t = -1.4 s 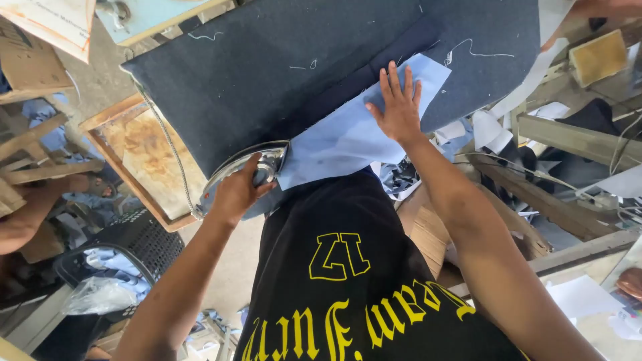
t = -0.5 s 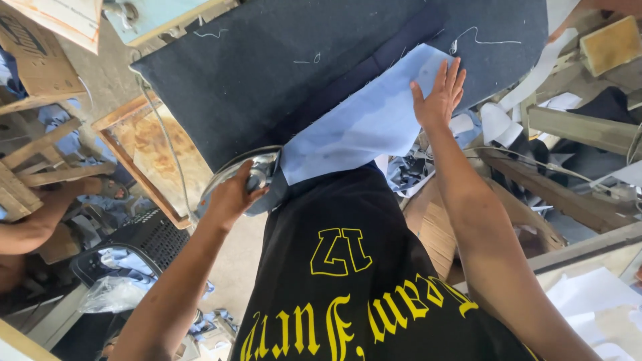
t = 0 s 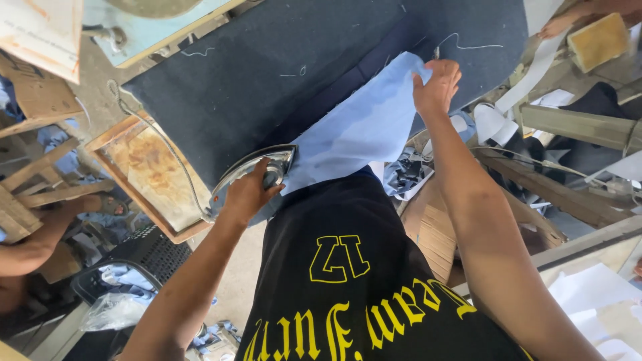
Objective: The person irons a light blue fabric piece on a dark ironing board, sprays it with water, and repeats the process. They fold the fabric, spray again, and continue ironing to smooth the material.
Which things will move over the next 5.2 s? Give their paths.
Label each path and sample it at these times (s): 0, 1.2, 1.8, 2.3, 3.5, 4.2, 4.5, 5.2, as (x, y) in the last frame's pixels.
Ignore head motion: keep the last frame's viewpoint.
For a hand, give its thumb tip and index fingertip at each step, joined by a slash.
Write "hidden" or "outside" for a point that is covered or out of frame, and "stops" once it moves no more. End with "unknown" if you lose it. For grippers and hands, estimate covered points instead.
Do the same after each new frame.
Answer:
steel and blue clothes iron: (251, 180) (355, 82) (367, 48) (274, 147) (251, 176) (248, 182) (232, 192) (204, 213)
light blue fabric piece with narrow navy strip: (361, 125) (381, 125) (379, 112) (368, 123) (353, 126) (348, 135) (348, 129) (350, 129)
left hand: (282, 187)/(267, 159) (394, 95)/(381, 67) (397, 44)/(375, 23) (298, 161)/(284, 130) (280, 179)/(266, 151) (280, 182)/(271, 152) (266, 193)/(260, 164) (216, 209)/(210, 182)
right hand: (415, 75)/(424, 68) (426, 67)/(430, 66) (429, 69)/(436, 58) (401, 149)/(407, 153) (357, 169)/(359, 164) (351, 165)/(355, 157) (313, 150)/(317, 135) (307, 163)/(309, 139)

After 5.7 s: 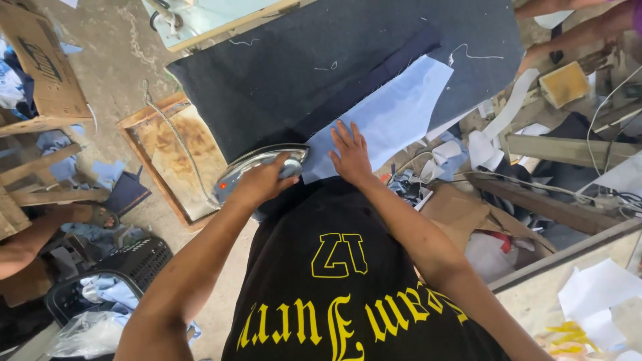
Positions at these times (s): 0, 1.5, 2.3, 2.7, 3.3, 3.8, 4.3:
steel and blue clothes iron: (261, 171) (230, 192) (242, 201) (244, 200) (246, 190) (249, 186) (253, 183)
left hand: (295, 180)/(289, 154) (252, 185)/(232, 166) (270, 207)/(257, 182) (276, 207)/(263, 183) (276, 193)/(265, 169) (276, 191)/(269, 167) (280, 184)/(273, 163)
right hand: (330, 152)/(331, 129) (316, 165)/(309, 152) (291, 156)/(289, 154) (286, 153)/(294, 155) (291, 155)/(293, 154) (300, 149)/(301, 147) (311, 153)/(308, 151)

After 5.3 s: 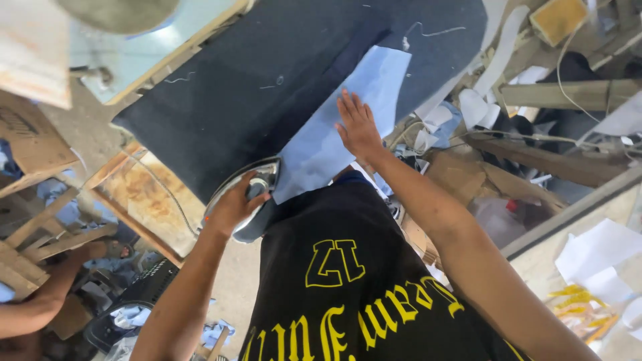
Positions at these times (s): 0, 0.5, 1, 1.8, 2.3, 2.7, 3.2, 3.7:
steel and blue clothes iron: (244, 194) (321, 107) (365, 46) (372, 19) (249, 154) (173, 237) (158, 244) (171, 235)
light blue fabric piece with narrow navy strip: (341, 125) (341, 125) (341, 125) (341, 125) (336, 128) (332, 134) (305, 151) (359, 69)
left hand: (268, 196)/(255, 173) (345, 118)/(327, 97) (381, 66)/(361, 47) (395, 37)/(376, 21) (262, 134)/(242, 126) (160, 212)/(151, 217) (152, 209)/(140, 214) (134, 195)/(148, 198)
right hand: (337, 124)/(337, 99) (373, 78)/(374, 56) (385, 40)/(384, 39) (413, 31)/(411, 23) (389, 60)/(393, 58) (387, 73)/(392, 73) (359, 76)/(362, 78) (488, 10)/(483, 32)

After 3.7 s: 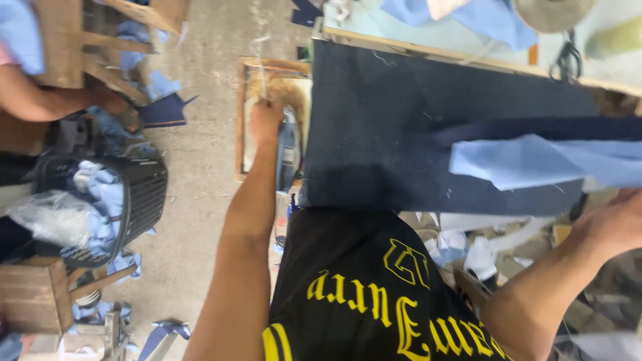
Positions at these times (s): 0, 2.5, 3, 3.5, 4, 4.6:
light blue fabric piece with narrow navy strip: (547, 157) (498, 191) (474, 220) (434, 152) (424, 205) (415, 187)
left hand: (276, 98)/(274, 109) (517, 205)/(531, 202) (509, 232)/(506, 218) (419, 165)/(431, 163) (421, 208)/(430, 203) (469, 160)/(480, 158)
right hand: (639, 190)/(628, 199) (449, 349)/(459, 342) outside outside outside (413, 237)/(417, 228)

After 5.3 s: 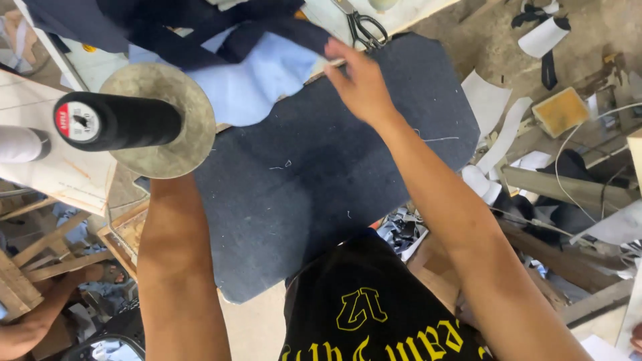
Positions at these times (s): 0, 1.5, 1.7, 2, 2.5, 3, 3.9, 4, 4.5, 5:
light blue fabric piece with narrow navy strip: (246, 70) hidden hidden (257, 101) stops
large light blue fabric piece with wide navy panel: hidden hidden hidden (447, 330) (313, 181) (299, 171) (316, 168) (320, 166) (320, 165) (307, 170)
left hand: (194, 162)/(189, 150) (298, 232)/(304, 226) (310, 252)/(316, 240) (328, 282)/(346, 254) (241, 220)/(243, 206) (244, 261)/(235, 252) (259, 253)/(258, 254) (244, 252)/(237, 251) (181, 197)/(171, 202) (250, 236)/(229, 225)

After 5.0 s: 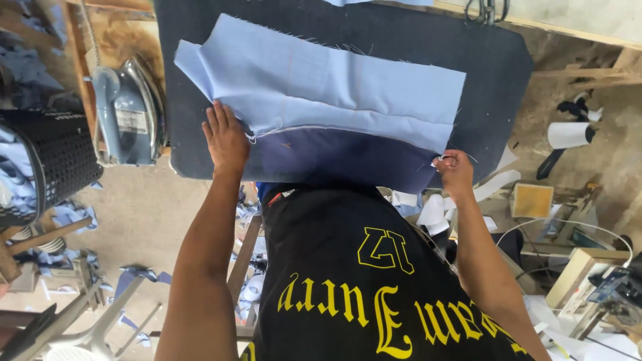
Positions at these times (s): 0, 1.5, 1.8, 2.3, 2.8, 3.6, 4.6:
left hand: (238, 128)/(225, 104) (307, 160)/(305, 134) (305, 162)/(302, 134) (284, 163)/(280, 135) (305, 176)/(310, 145) (277, 172)/(274, 143) (242, 162)/(222, 137)
right hand: (435, 159)/(445, 152) (442, 132)/(458, 120) (372, 147)/(381, 123) (365, 158)/(376, 128) (333, 173)/(327, 141) (336, 172)/(339, 136) (527, 5)/outside

